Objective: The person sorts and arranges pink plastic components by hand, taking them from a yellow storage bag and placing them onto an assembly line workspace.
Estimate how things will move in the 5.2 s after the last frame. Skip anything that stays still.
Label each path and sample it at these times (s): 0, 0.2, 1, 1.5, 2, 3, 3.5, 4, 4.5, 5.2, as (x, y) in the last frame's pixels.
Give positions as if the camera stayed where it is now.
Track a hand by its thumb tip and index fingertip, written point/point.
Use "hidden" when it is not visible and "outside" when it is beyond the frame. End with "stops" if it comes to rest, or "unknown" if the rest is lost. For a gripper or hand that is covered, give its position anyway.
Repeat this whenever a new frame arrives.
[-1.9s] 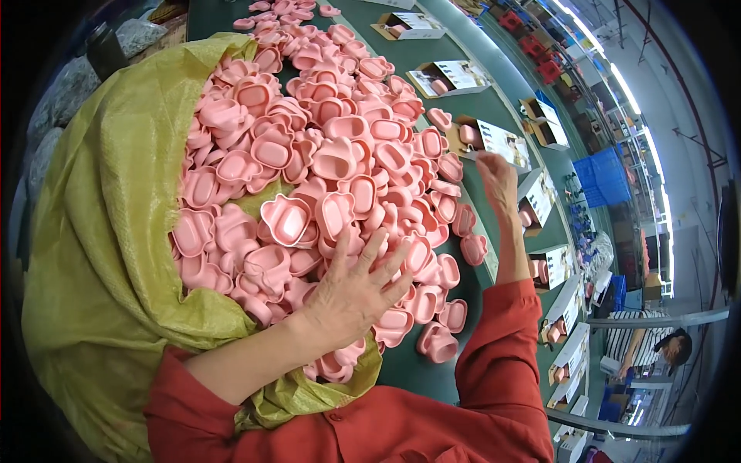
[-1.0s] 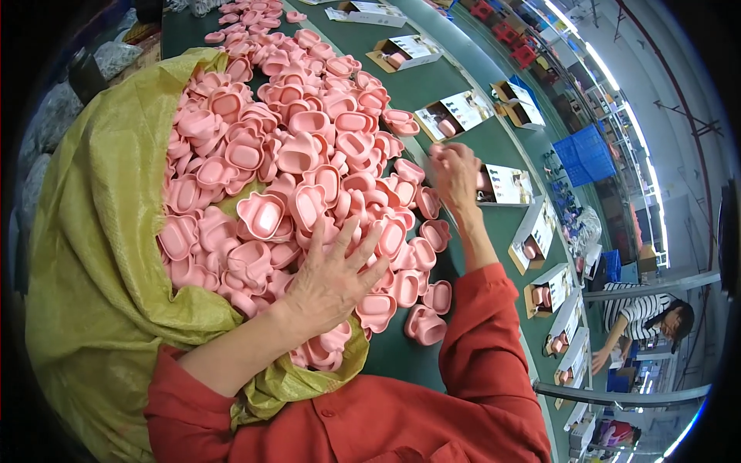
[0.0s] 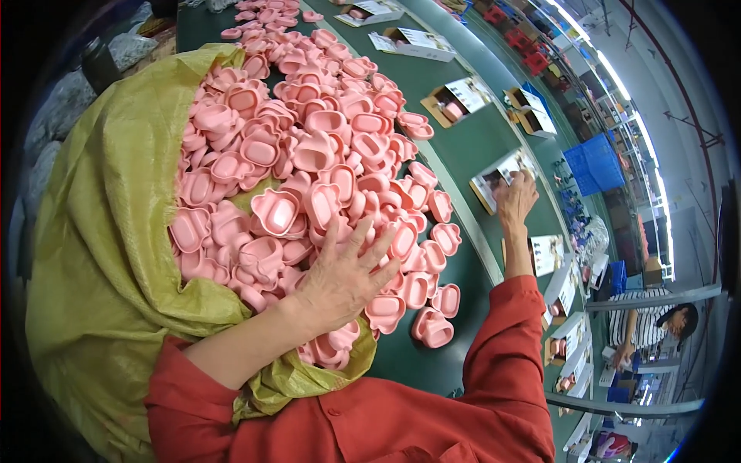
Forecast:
pink plastic shell: (415, 125) (415, 125) (482, 164) hidden hidden hidden hidden hidden hidden hidden
pink plastic shell: hidden hidden (457, 180) (461, 196) (471, 140) hidden hidden hidden hidden hidden
pink plastic shell: hidden hidden hidden hidden hidden (399, 133) (478, 189) (495, 195) hidden hidden
pink plastic shell: hidden hidden hidden hidden hidden hidden (461, 190) (461, 190) (481, 195) (507, 187)
left hand: (372, 287)/(390, 259) (373, 285)/(395, 255) (362, 280)/(392, 248) (363, 281)/(393, 248) (363, 284)/(392, 252) (337, 214)/(317, 163) (349, 223)/(332, 181) stops
right hand: (497, 178)/(503, 173) (445, 147)/(450, 134) (479, 165)/(485, 165) (470, 196)/(479, 191) (466, 141)/(473, 142) (392, 128)/(400, 124) (472, 204)/(472, 198) (493, 199)/(498, 199) (479, 202)/(483, 200) (500, 187)/(509, 181)

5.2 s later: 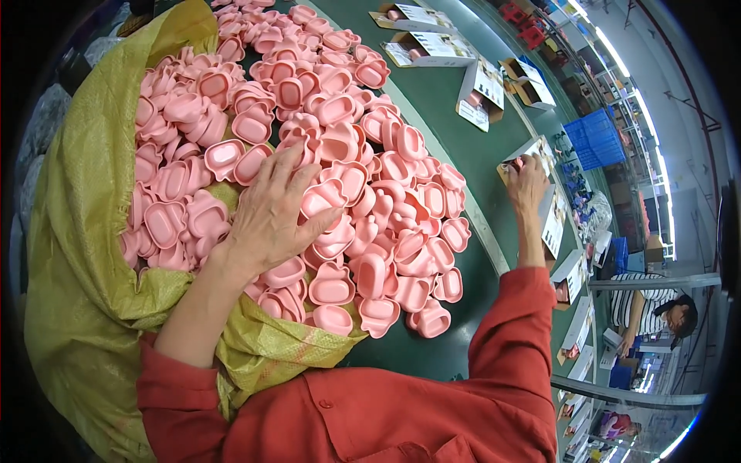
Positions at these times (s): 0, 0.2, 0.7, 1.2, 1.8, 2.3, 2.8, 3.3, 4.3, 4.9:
pink plastic shell: (515, 167) (528, 182) hidden hidden hidden hidden hidden hidden hidden hidden
pink plastic shell: (452, 177) (452, 177) (507, 154) hidden hidden hidden hidden hidden hidden hidden
pink plastic shell: hidden hidden (454, 199) (440, 198) (487, 143) (513, 178) hidden hidden hidden hidden
pink plastic shell: hidden hidden hidden hidden hidden (430, 180) (505, 139) (524, 168) hidden hidden
pink plastic shell: hidden hidden hidden hidden hidden hidden (443, 187) (442, 185) (488, 152) hidden
pink plastic shell: hidden hidden hidden hidden (452, 220) (452, 220) (452, 220) (452, 220) (440, 196) (480, 108)
right hand: (507, 167)/(517, 160) (454, 189)/(464, 172) (504, 153)/(516, 153) (445, 214)/(447, 204) (482, 154)/(488, 156) (438, 197)/(439, 178) (505, 145)/(511, 147) (439, 204)/(448, 196) (453, 217)/(454, 203) (486, 110)/(495, 116)

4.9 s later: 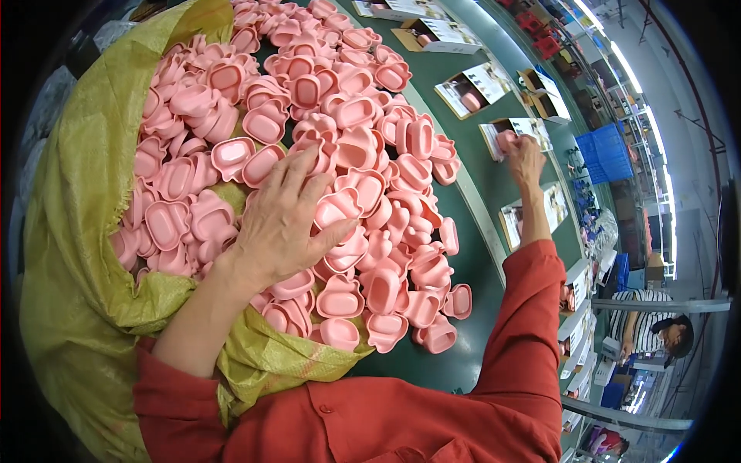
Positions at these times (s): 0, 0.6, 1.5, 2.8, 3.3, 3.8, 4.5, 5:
pink plastic shell: (441, 148) (487, 138) hidden hidden hidden hidden hidden hidden
pink plastic shell: (447, 168) (447, 168) (484, 138) hidden hidden hidden hidden hidden
pink plastic shell: hidden hidden (424, 155) (498, 161) (520, 187) hidden hidden hidden
pink plastic shell: hidden hidden hidden (434, 111) (444, 118) (481, 140) (491, 128) (511, 159)
right hand: (508, 139)/(516, 145) (483, 142)/(489, 144) (474, 144)/(478, 142) (497, 150)/(505, 155) (436, 128)/(440, 124) (461, 142)/(463, 140) (494, 129)/(499, 130) (444, 166)/(448, 157)

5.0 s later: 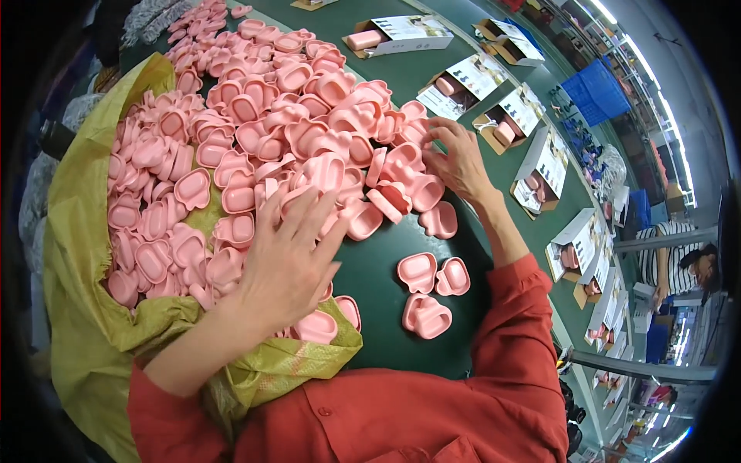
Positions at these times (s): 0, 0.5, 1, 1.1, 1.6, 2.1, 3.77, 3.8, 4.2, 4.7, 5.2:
yellow woven sack: (81, 284) (86, 308) (83, 314) (83, 317) (90, 336) (109, 315) (97, 280) stops
pink plastic shell: (421, 131) (515, 136) hidden hidden hidden hidden hidden hidden hidden hidden hidden
pink plastic shell: (413, 112) (413, 112) (457, 118) (447, 98) (476, 122) (500, 161) hidden hidden hidden hidden hidden
pink plastic shell: hidden (449, 181) (449, 181) (449, 181) (449, 181) (445, 173) (432, 76) (433, 76) hidden hidden hidden
pink plastic shell: hidden hidden hidden hidden hidden hidden (412, 96) (412, 96) (428, 117) (436, 125) (468, 110)
left hand: (326, 263)/(332, 219) (152, 340)/(139, 315) (169, 380)/(132, 314) (176, 376)/(137, 309) (199, 344)/(160, 294) (250, 232)/(242, 186) (266, 193)/(248, 146) (263, 192)/(247, 146) (242, 187)/(239, 143) (295, 220)/(305, 185) (298, 214)/(298, 176)
right hand: (426, 153)/(428, 143) (508, 127)/(511, 123) (455, 134)/(463, 129) (442, 116)/(451, 112) (483, 123)/(486, 116) (454, 194)/(452, 181) (429, 85)/(439, 85) (431, 86)/(441, 86) (427, 113)/(436, 111) (435, 128)/(442, 129) (468, 107)/(476, 105)

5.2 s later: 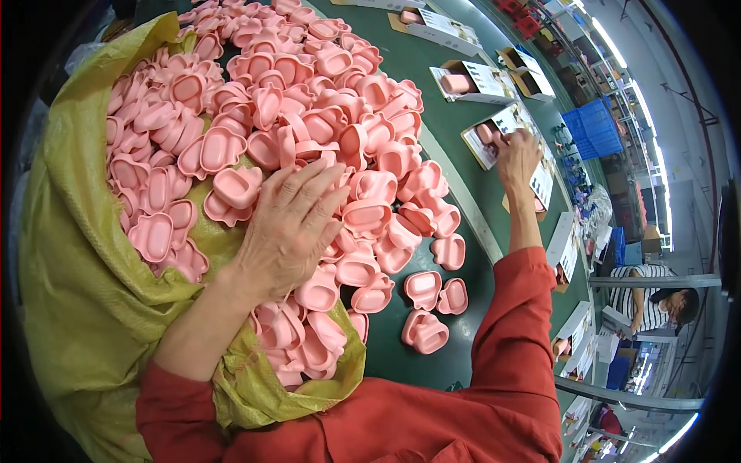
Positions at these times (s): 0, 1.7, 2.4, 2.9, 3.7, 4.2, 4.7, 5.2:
pink plastic shell: hidden (443, 254) (443, 254) (482, 210) hidden hidden hidden hidden
pink plastic shell: hidden hidden hidden hidden (452, 146) (473, 140) hidden hidden
pink plastic shell: hidden hidden hidden hidden hidden (443, 137) (459, 157) (482, 164)
right hand: (499, 139)/(506, 138) (428, 149)/(430, 140) (495, 221)/(502, 214) (479, 228)/(486, 222) (442, 162)/(445, 153) (484, 145)/(492, 146) (461, 172)/(466, 168) (462, 168)/(467, 157)

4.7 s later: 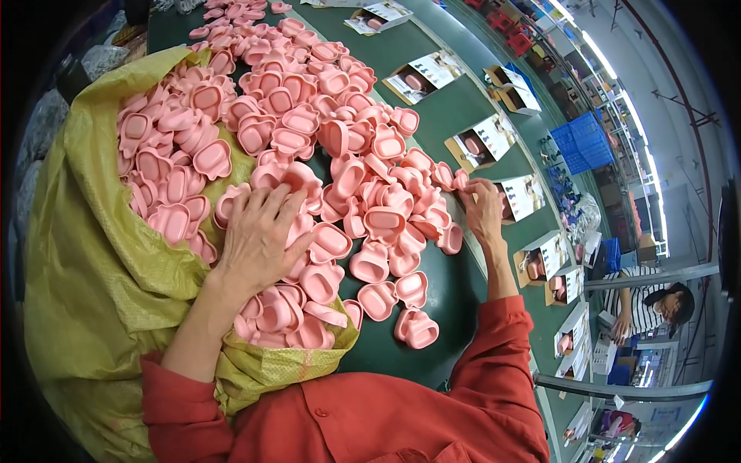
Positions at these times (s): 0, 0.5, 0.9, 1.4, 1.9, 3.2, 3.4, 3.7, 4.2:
pink plastic shell: (461, 179) (483, 188) hidden hidden hidden hidden hidden hidden hidden
pink plastic shell: (442, 176) (442, 176) (453, 138) (473, 163) hidden hidden hidden hidden hidden
pink plastic shell: hidden hidden hidden hidden (426, 205) (506, 185) stops
left hand: (311, 236)/(302, 189) (305, 239)/(297, 191) (309, 250)/(298, 193) (321, 267)/(309, 196) (334, 246)/(344, 199) (344, 233)/(338, 209) (335, 218)/(323, 173) (322, 201)/(308, 161) (315, 193)/(305, 155)
right hand: (461, 195)/(466, 191) (462, 192)/(468, 181) (454, 155)/(458, 152) (450, 217)/(459, 198) (400, 212)/(419, 184) (458, 157)/(463, 149) (398, 153)/(402, 132) (446, 171)/(448, 162) (424, 191)/(433, 186)

